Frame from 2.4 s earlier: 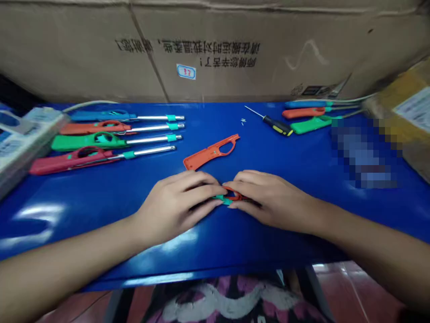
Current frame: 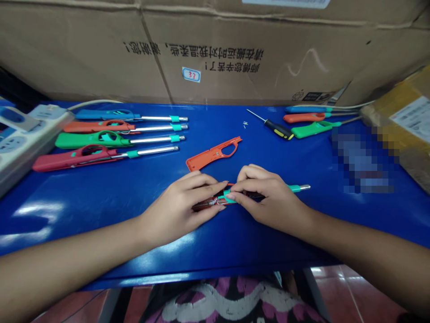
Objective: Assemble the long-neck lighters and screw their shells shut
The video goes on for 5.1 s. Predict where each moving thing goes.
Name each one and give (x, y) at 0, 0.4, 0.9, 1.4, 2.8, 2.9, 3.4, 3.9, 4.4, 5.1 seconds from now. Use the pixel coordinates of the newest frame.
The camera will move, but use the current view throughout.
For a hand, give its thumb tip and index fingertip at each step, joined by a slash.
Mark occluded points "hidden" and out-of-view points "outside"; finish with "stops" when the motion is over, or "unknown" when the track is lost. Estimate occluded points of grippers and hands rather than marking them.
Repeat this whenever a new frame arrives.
left hand: (223, 205)/(235, 187) (222, 205)/(235, 186) (222, 205)/(237, 186) (223, 205)/(236, 186) (219, 200)/(223, 197) (220, 200)/(224, 198) (221, 204)/(227, 197) (223, 219)/(226, 198) (217, 211)/(225, 202) (218, 211)/(225, 198)

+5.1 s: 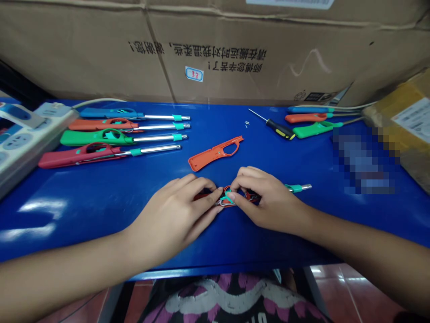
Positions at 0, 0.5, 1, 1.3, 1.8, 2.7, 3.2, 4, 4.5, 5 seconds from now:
left hand: (220, 209)/(227, 197) (218, 212)/(223, 197) (216, 213)/(220, 202) (218, 211)/(219, 202) (218, 212)/(220, 202) (219, 211)/(224, 200) (217, 210)/(224, 197) (218, 211)/(230, 196) (225, 211)/(228, 201) (222, 205)/(226, 197)
right hand: (232, 194)/(234, 199) (232, 194)/(239, 201) (233, 194)/(240, 202) (232, 191)/(241, 200) (231, 191)/(244, 200) (246, 197)/(236, 203) (244, 199)/(240, 206) (244, 202)/(251, 217) (238, 205)/(239, 193) (235, 206)/(236, 199)

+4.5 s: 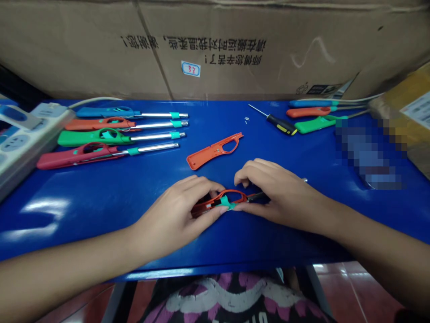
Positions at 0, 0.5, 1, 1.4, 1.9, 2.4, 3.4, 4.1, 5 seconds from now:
orange long-neck lighter body with green trigger: (228, 200) (227, 198) (228, 191) (228, 189) (227, 184) (227, 184) (227, 184) (223, 185) (223, 185)
left hand: (225, 210)/(227, 199) (221, 204)/(225, 196) (215, 198)/(221, 190) (218, 201)/(218, 200) (218, 196)/(222, 193) (216, 197)/(226, 192) (216, 197)/(225, 193) (197, 185)/(208, 182) (184, 190)/(194, 187)
right hand: (238, 204)/(238, 191) (235, 204)/(236, 197) (253, 194)/(249, 189) (252, 190)/(253, 193) (238, 190)/(240, 194) (240, 187)/(237, 188) stops

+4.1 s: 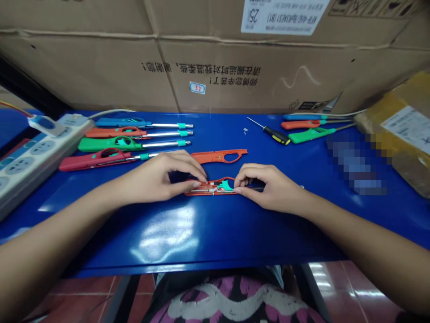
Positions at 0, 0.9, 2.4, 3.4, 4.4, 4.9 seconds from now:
orange lighter shell half: (217, 157) (217, 157) (217, 157) (217, 157) (217, 158) (223, 164)
left hand: (201, 187)/(210, 184) (190, 191)/(198, 188) (192, 190)/(200, 193) (211, 200)/(226, 193) (198, 165)/(195, 156) (189, 162)/(189, 161)
right hand: (238, 189)/(237, 191) (238, 188)/(238, 190) (237, 188)/(238, 190) (244, 188)/(238, 192) (250, 164)/(243, 147) (244, 177)/(241, 171)

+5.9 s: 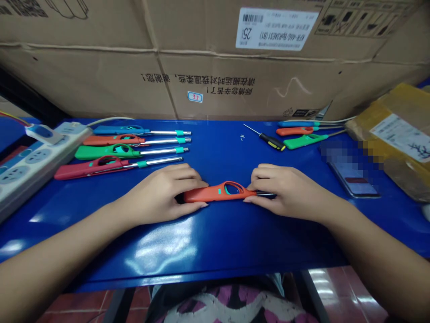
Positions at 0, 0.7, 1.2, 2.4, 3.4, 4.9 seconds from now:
orange lighter shell half: (218, 192) (215, 192) (215, 192) (214, 193) (215, 201) (219, 198)
left hand: (205, 203)/(211, 190) (198, 201)/(206, 191) (201, 203)/(205, 192) (203, 204)/(204, 189) (218, 211)/(217, 206) (217, 209)/(227, 196)
right hand: (249, 199)/(252, 197) (246, 199)/(249, 196) (247, 197)/(249, 195) (243, 196)/(249, 195) (234, 204)/(228, 196) (233, 206)/(228, 200)

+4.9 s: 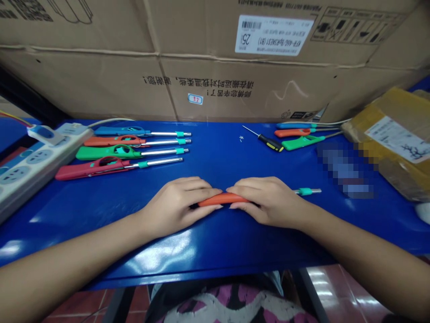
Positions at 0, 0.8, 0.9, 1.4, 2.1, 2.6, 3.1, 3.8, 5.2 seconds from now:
orange long-neck lighter body with green trigger: (226, 199) (228, 192) (228, 189) (226, 186) (230, 192) (231, 197) (231, 185) (229, 199) (229, 192)
orange lighter shell half: (219, 197) (220, 190) (221, 189) (218, 184) (223, 191) (223, 196) (223, 184) (221, 200) (220, 192)
left hand: (217, 208)/(227, 195) (211, 200)/(219, 189) (211, 198)/(219, 189) (207, 193)/(214, 185) (212, 201)/(222, 188) (216, 207)/(224, 193) (208, 178)/(216, 172) (218, 209)/(234, 197) (214, 200)/(225, 189)
right hand: (232, 205)/(228, 199) (248, 192)/(248, 196) (247, 192)/(249, 195) (248, 187)/(255, 190) (246, 194)/(241, 193) (236, 206)/(240, 201) (237, 196)/(230, 177) (229, 202)/(228, 200) (231, 196)/(235, 191)

